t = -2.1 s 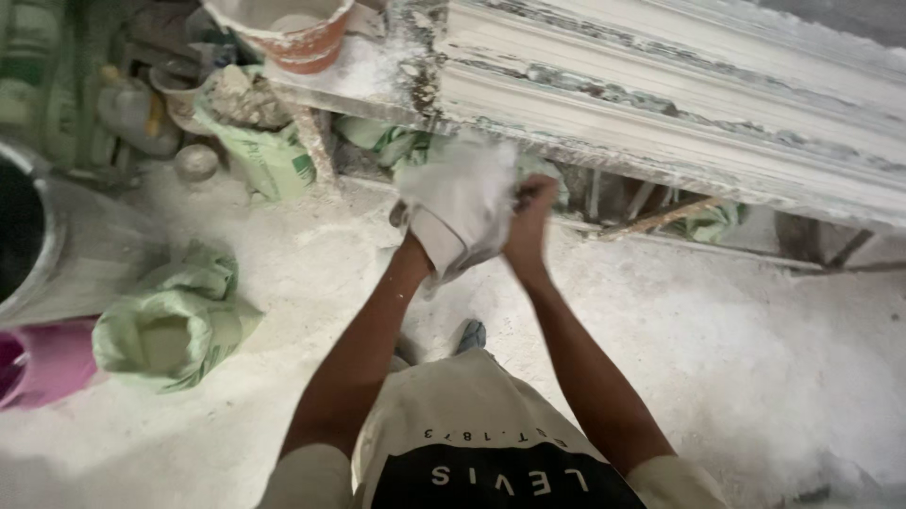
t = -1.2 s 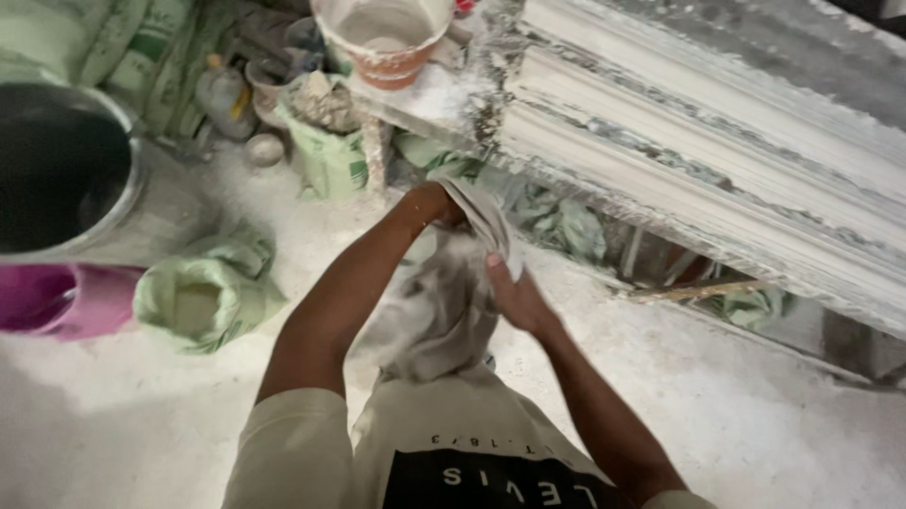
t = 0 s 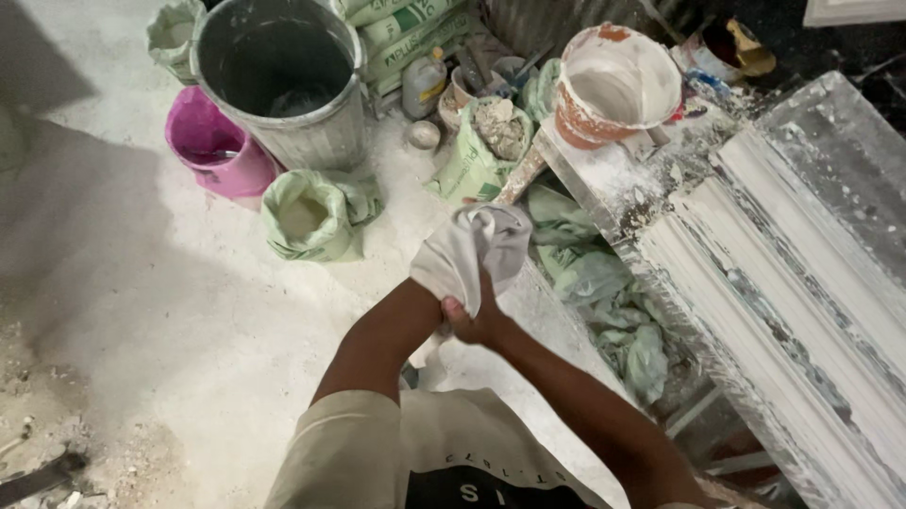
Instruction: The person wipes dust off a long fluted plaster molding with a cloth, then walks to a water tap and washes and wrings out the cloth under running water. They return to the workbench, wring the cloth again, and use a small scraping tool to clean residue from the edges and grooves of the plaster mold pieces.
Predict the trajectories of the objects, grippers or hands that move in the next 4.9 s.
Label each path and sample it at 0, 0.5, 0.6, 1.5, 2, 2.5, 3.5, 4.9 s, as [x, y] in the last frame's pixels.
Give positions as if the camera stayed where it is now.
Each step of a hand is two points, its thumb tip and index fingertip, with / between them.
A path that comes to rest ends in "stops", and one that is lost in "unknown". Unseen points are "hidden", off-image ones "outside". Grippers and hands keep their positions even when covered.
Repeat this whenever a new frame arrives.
white cloth: [471, 254] [449, 269] [458, 261] [428, 241] [493, 291] [454, 294] [450, 301] [474, 320]
left hand: [510, 206]/[524, 208] [482, 190]/[500, 189] [492, 201]/[508, 203] [430, 251]/[456, 261] [520, 268]/[538, 272] [492, 250]/[505, 255] [485, 260]/[496, 263] [507, 282]/[521, 294]
right hand: [450, 297]/[456, 248] [458, 259]/[461, 224] [479, 239]/[481, 216] [544, 166]/[542, 156] [515, 172]/[509, 156] [488, 250]/[484, 228] [491, 272]/[462, 270] [483, 355]/[476, 336]

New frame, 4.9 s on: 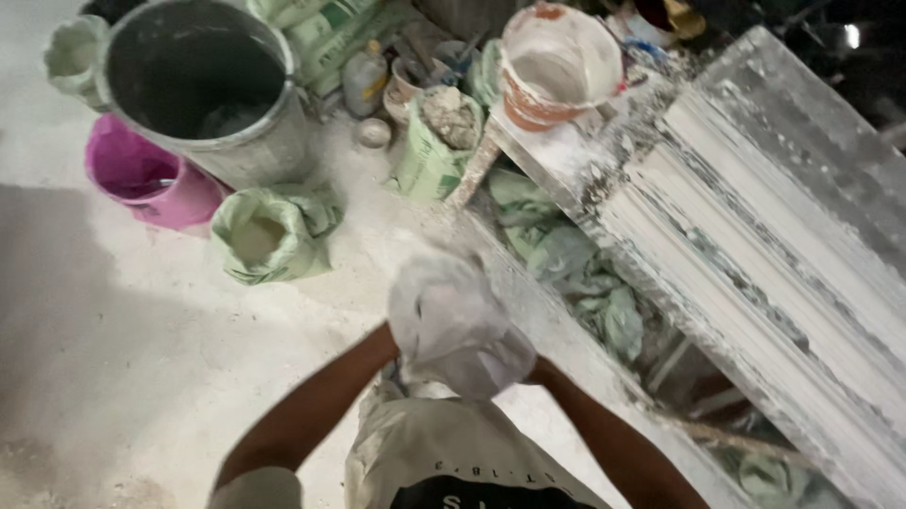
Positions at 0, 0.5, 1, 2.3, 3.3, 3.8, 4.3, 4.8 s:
white cloth: [453, 322] [470, 280] [495, 250] [636, 199] hidden hidden outside hidden
left hand: [480, 284]/[496, 292] [519, 286]/[533, 291] [464, 292]/[442, 276] [647, 199]/[643, 186] unknown
right hand: [467, 354]/[458, 335] [519, 251]/[516, 220] [653, 176]/[644, 157] [702, 59]/[691, 57] outside [864, 217]/[849, 207] [794, 189]/[776, 182] [668, 154]/[654, 154]

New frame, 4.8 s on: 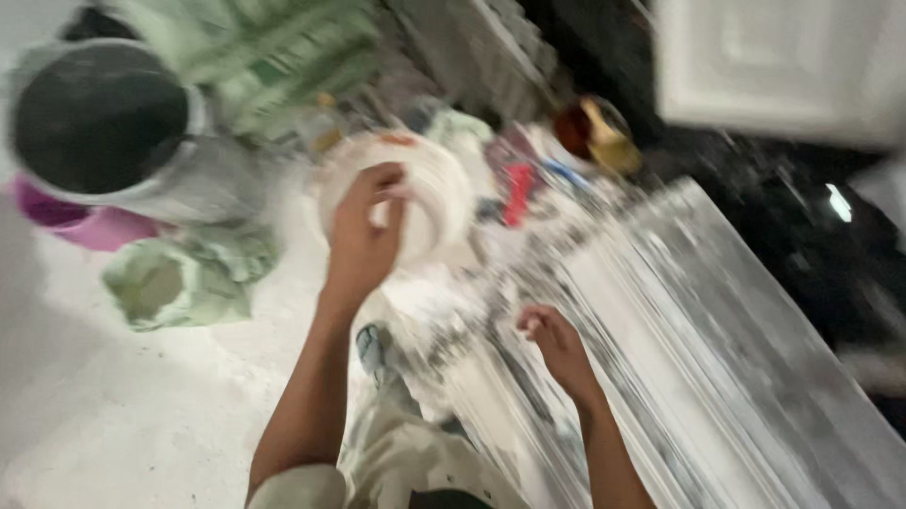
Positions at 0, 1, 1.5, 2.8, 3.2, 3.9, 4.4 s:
plaster-coated orange bucket: [396, 205] [409, 219] [330, 170] [370, 143] [360, 144] [344, 145] [334, 131]
small plaster-coated rectangular scraper: hidden hidden [466, 257] [466, 257] [467, 245] [361, 157] [342, 159]
left hand: [401, 202]/[400, 181] [353, 164]/[359, 175] [248, 165]/[258, 177] [306, 170]/[308, 187] [298, 172]/[304, 189] [285, 184]/[297, 198] [286, 169]/[296, 177]
right hand: [536, 325]/[526, 317] [499, 240]/[486, 234] [452, 145]/[442, 135] [474, 294]/[473, 287] [475, 272]/[478, 261] [362, 175]/[368, 169] [382, 150]/[383, 148]

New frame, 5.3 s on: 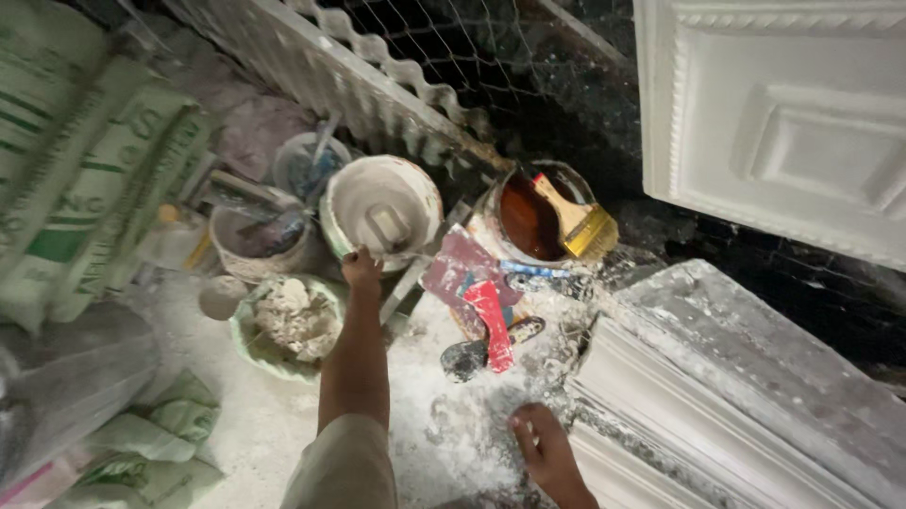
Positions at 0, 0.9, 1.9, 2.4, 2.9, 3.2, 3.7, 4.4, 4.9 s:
plaster-coated orange bucket: [381, 212] [370, 252] stops
small plaster-coated rectangular scraper: [384, 226] [377, 244] [377, 244] [377, 244] [377, 244] [377, 244] hidden hidden hidden
dark-handled putty knife: [484, 349] [523, 353] [409, 470] [358, 438] [384, 470] outside outside outside outside
left hand: [363, 231]/[364, 233] [375, 391]/[368, 367] [416, 465]/[392, 424] [391, 437]/[370, 398] [411, 483]/[414, 460] outside outside outside outside
right hand: [517, 420]/[519, 422] [547, 354]/[553, 345] [434, 446]/[441, 437] [393, 455]/[380, 422] [427, 500]/[429, 493] outside outside outside outside

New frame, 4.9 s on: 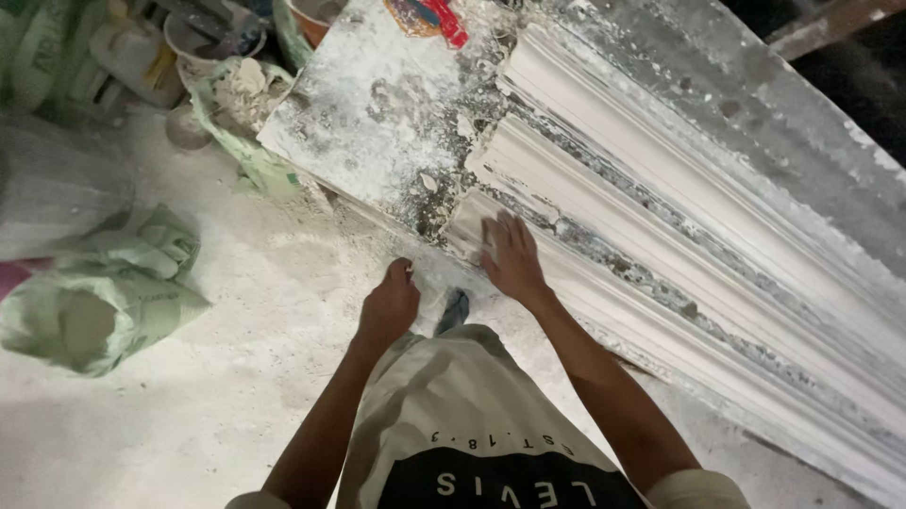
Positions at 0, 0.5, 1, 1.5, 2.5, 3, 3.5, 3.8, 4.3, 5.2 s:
dark-handled putty knife: [408, 269] [439, 241] [446, 238] [445, 239] [444, 233] [450, 238] [446, 231] [447, 232] [449, 222] [452, 220]
left hand: [411, 285]/[405, 263] [424, 268]/[425, 247] [433, 262]/[430, 248] [432, 264]/[430, 249] [431, 250]/[429, 238] [444, 257]/[441, 249] [435, 245]/[430, 238] [438, 248]/[433, 242] [439, 231]/[435, 231] [439, 229]/[437, 225]
right hand: [482, 250]/[488, 217] [464, 225]/[464, 204] [440, 200]/[441, 207] [473, 204]/[476, 207] stops

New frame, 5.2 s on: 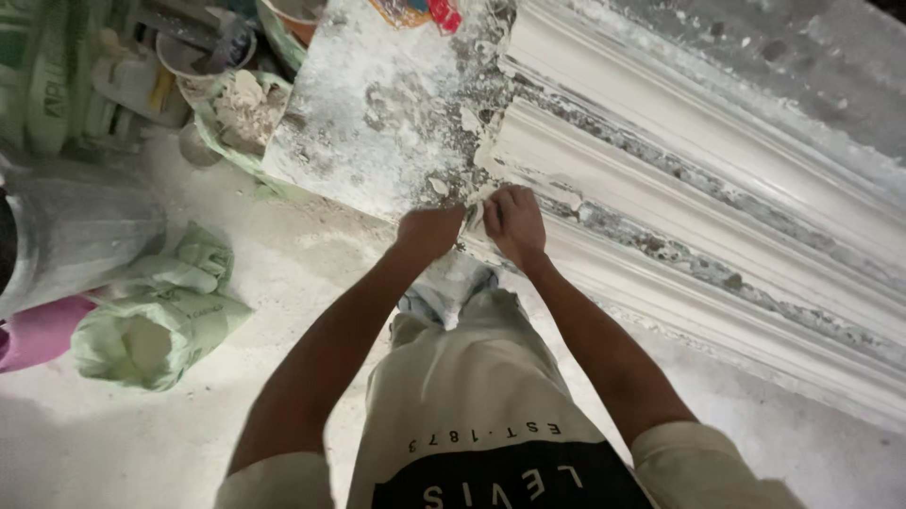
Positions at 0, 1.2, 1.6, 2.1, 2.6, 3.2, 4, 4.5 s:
dark-handled putty knife: [469, 216] [466, 220] [464, 228] [476, 218] [473, 205] [468, 195] [461, 181] [484, 157]
left hand: [456, 227]/[453, 222] [451, 231]/[447, 224] [445, 242]/[448, 225] [463, 242]/[461, 229] [464, 204]/[462, 190] [486, 211]/[474, 204] [458, 204]/[452, 184] [474, 184]/[469, 173]
right hand: [488, 204]/[494, 201] [484, 201]/[493, 199] [484, 214]/[487, 210] [490, 218]/[488, 214] [492, 210]/[495, 209] [494, 206]/[493, 202] [476, 126]/[475, 124] [522, 89]/[518, 108]

